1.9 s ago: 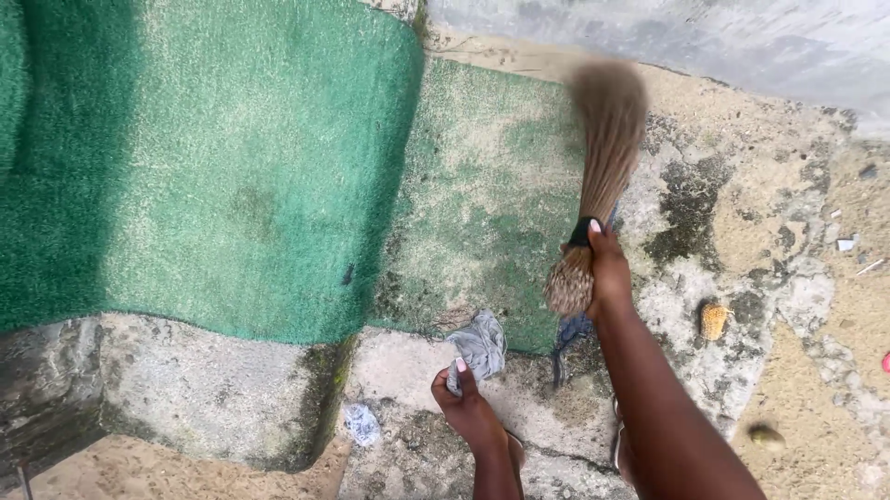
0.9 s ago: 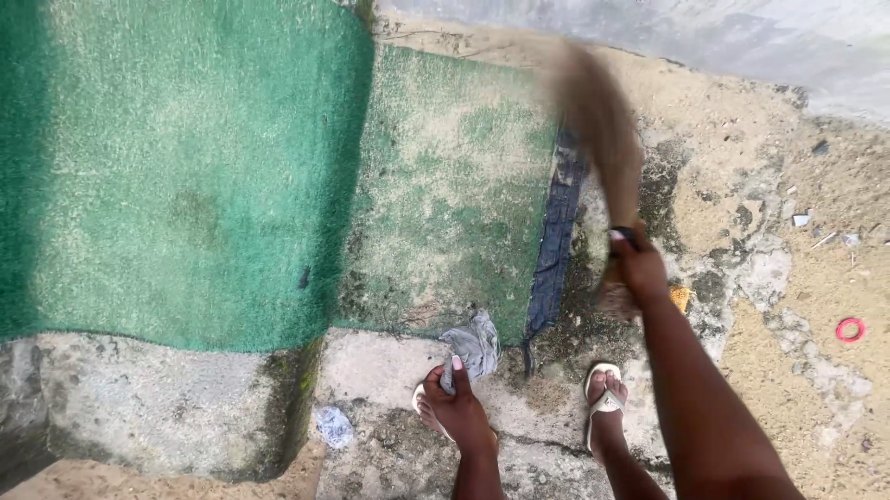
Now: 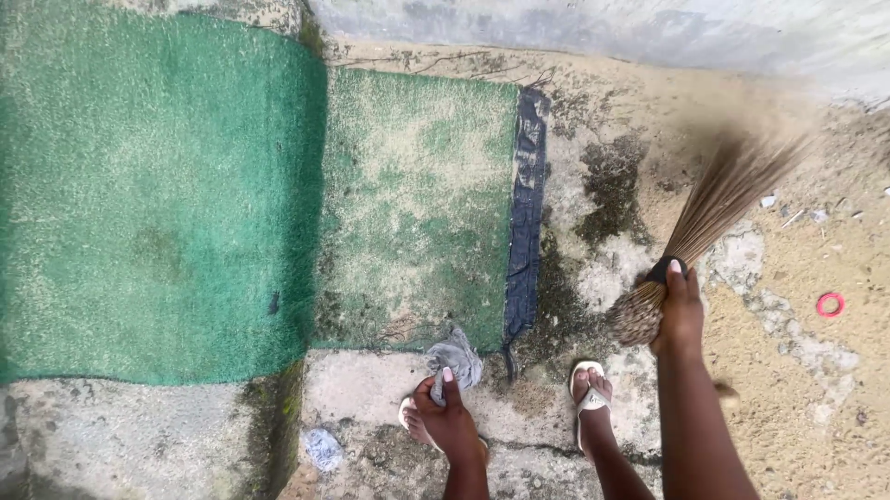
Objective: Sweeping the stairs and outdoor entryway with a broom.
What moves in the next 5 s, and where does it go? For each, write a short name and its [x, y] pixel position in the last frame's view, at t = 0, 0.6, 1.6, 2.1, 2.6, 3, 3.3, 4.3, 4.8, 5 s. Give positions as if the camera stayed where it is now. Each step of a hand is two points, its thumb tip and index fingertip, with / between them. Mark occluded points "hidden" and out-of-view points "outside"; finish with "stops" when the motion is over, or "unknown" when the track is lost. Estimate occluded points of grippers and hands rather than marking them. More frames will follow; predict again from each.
straw hand broom: [698, 226] [694, 244] [459, 311] [805, 400] [648, 336] [673, 250] [466, 176] [467, 152] [513, 313] [393, 60]
grey cloth rag: [455, 361] [465, 358] [478, 432] [474, 483] outside outside outside [552, 441] [537, 468] [526, 473]
left hand: [448, 371]/[439, 377] [455, 373]/[449, 374] [449, 443]/[436, 440] outside/[434, 498] outside outside outside outside outside outside
right hand: [677, 272]/[687, 269] [648, 290]/[651, 283] [526, 407]/[543, 356] [729, 478]/[778, 464] [667, 412]/[668, 392] [743, 359]/[776, 287] [613, 261]/[580, 172] [637, 130]/[562, 92] [640, 216]/[549, 236] [547, 102]/[489, 27]

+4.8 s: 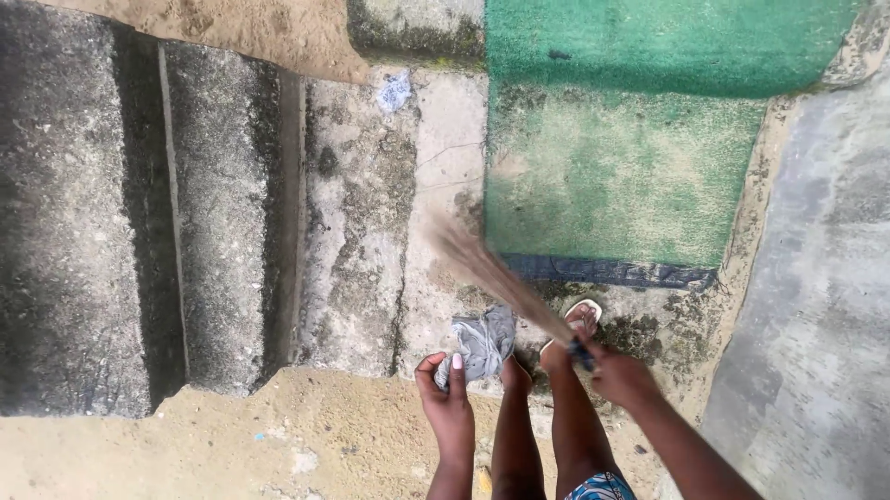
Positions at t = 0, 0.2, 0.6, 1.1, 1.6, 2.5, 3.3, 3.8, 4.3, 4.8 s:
straw hand broom: [521, 299] [721, 220] [519, 266] [518, 224] [624, 220] [573, 244] [642, 155] [538, 224] [490, 384] [508, 362]
grey cloth rag: [481, 344] [476, 338] [475, 323] [481, 318] [483, 311] [493, 325] [477, 322] [471, 324] [447, 343] [436, 361]
left hand: [457, 362]/[445, 355] [460, 357]/[451, 351] [462, 340]/[453, 336] [470, 332]/[459, 330] [474, 329]/[463, 324] [458, 333]/[452, 327] [456, 332]/[452, 328] [448, 343]/[444, 338] [429, 354]/[423, 351] [420, 374]/[412, 367]
right hand: [598, 382]/[583, 327] [673, 325]/[732, 291] [605, 347]/[590, 288] [576, 297]/[566, 247] [629, 312]/[670, 272] [658, 344]/[647, 288] [628, 275]/[667, 227] [621, 322]/[602, 267] [573, 402]/[521, 370] [563, 368]/[533, 350]

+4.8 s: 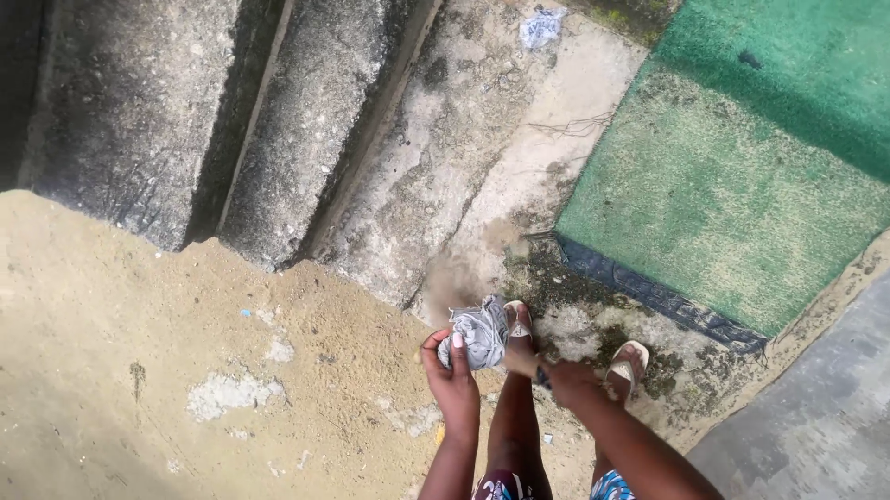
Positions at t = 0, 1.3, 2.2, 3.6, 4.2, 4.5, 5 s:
straw hand broom: [512, 356] [822, 288] [719, 300] [660, 271] [686, 296] [672, 261] [631, 235]
grey cloth rag: [477, 335] [583, 395] [599, 360] [485, 256] [487, 272] [488, 266] [484, 265]
left hand: [457, 341]/[450, 330] [558, 412]/[542, 402] [567, 377]/[551, 367] [462, 269]/[460, 265] [462, 290]/[469, 277] [463, 285]/[469, 274] [464, 281]/[466, 269]
right hand: [563, 381]/[538, 355] [748, 371]/[783, 353] [716, 381]/[692, 372] [622, 270]/[606, 264] [653, 275]/[640, 268] [629, 270]/[612, 276] [591, 265]/[594, 263]

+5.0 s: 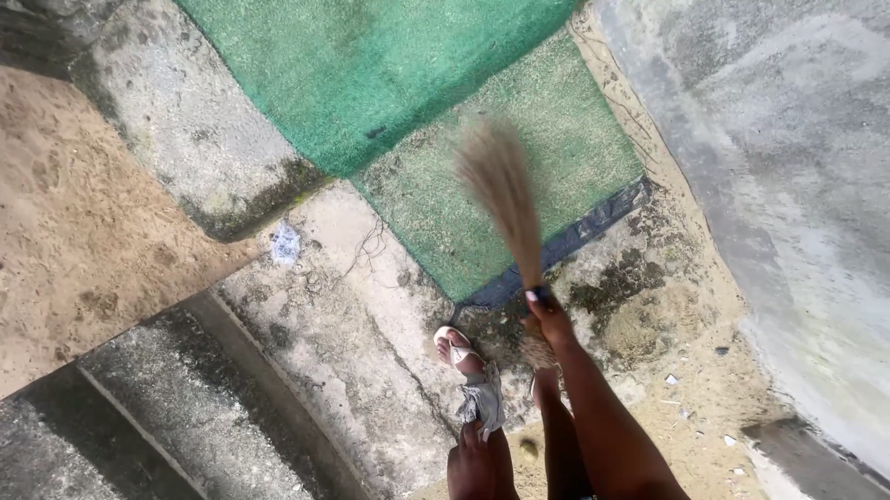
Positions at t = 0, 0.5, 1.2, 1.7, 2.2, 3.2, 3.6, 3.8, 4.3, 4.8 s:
straw hand broom: [521, 243] [454, 285] [534, 259] [568, 174] [568, 185] [694, 398] [635, 306] [707, 402] [609, 328] [577, 270]
grey cloth rag: [481, 401] [481, 410] [480, 408] [479, 390] [467, 392] [523, 361] [523, 364] [523, 378] [524, 377] [512, 372]
left hand: [486, 434]/[476, 424] [487, 435]/[480, 423] [483, 436]/[475, 423] [467, 423]/[459, 410] [456, 407]/[445, 388] [498, 399]/[499, 385] [471, 349]/[488, 340] [485, 354]/[510, 351] [496, 360]/[510, 353] [479, 358]/[497, 353]
right hand: [532, 297]/[534, 286] [495, 350]/[488, 344] [541, 317]/[545, 302] [562, 228]/[560, 229] [569, 245]/[559, 240] [678, 408]/[658, 398] [627, 358]/[618, 350] [695, 415]/[677, 405] [590, 377]/[588, 376] [564, 339]/[587, 321]

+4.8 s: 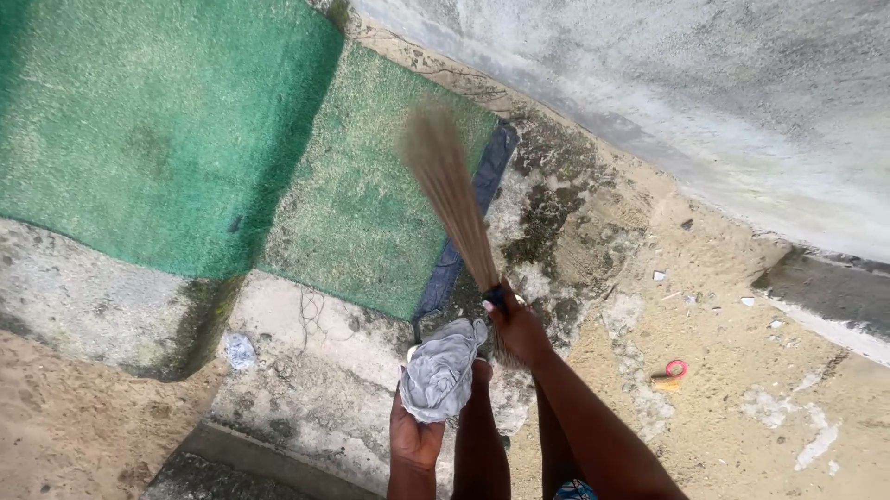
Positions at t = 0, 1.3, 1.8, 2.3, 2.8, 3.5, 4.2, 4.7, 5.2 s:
straw hand broom: [469, 236] [472, 286] [677, 334] [472, 158] [394, 338] [417, 396] [361, 382] [426, 409] [191, 296]
grey cloth rag: [441, 371] [422, 383] [362, 413] [339, 443] [376, 429] [420, 426] [428, 444] [379, 443] [337, 429]
left hand: [400, 378]/[421, 361] [381, 396]/[401, 373] [323, 439]/[343, 408] [308, 485]/[322, 445] [371, 475]/[368, 440] [438, 466]/[423, 438] [452, 477]/[442, 454] [404, 476]/[397, 451] [358, 458]/[347, 434]
right hand: [491, 305]/[507, 275] [485, 360]/[485, 352] [657, 351]/[653, 362] [523, 236]/[531, 176] [463, 307]/[412, 292] [433, 312]/[400, 336] [373, 324]/[342, 335] [350, 334]/[358, 358] [223, 257]/[188, 266]

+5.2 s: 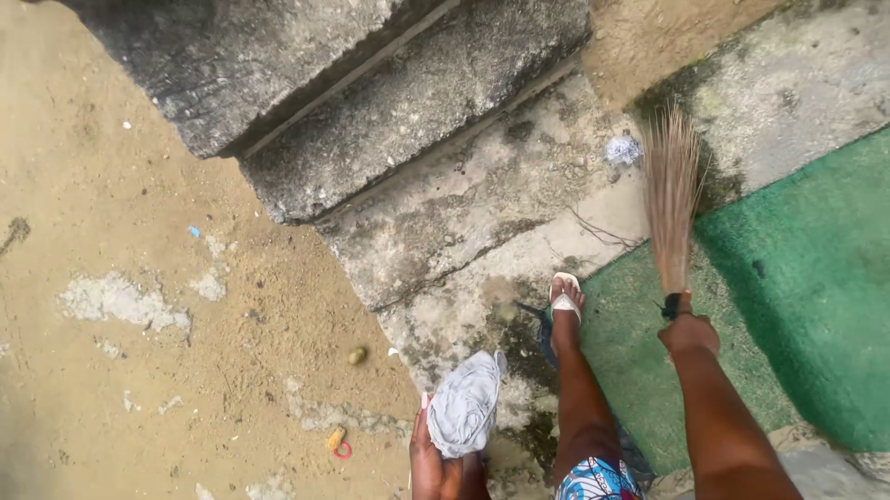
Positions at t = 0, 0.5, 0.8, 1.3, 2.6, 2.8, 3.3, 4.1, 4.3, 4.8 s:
straw hand broom: [672, 243] [650, 270] [526, 264] [564, 136] [510, 223] [577, 140] [558, 179] [509, 158] [446, 216] [443, 230]
grey cloth rag: [464, 404] [533, 358] [488, 359] [471, 351] [450, 329] [447, 335] [451, 335] [455, 366] [467, 366] [453, 385]
crumpled blue-white plastic wrapper: [623, 149] [341, 227] [311, 246] stops
left hand: [426, 400]/[449, 382] [490, 358]/[503, 344] [448, 366]/[458, 351] [431, 364]/[444, 349] [416, 352]/[426, 336] [415, 357]/[427, 340] [421, 357]/[431, 343] [428, 388]/[443, 372] [442, 389]/[454, 376] [427, 404]/[440, 390]
right hand: [662, 332]/[691, 287] [640, 358]/[666, 320] [554, 361]/[576, 313] [564, 173]/[560, 175] [564, 296]/[564, 249] [567, 205]/[581, 175] [549, 241]/[564, 217] [498, 179]/[503, 182] [459, 244]/[469, 220] [447, 267]/[458, 246]

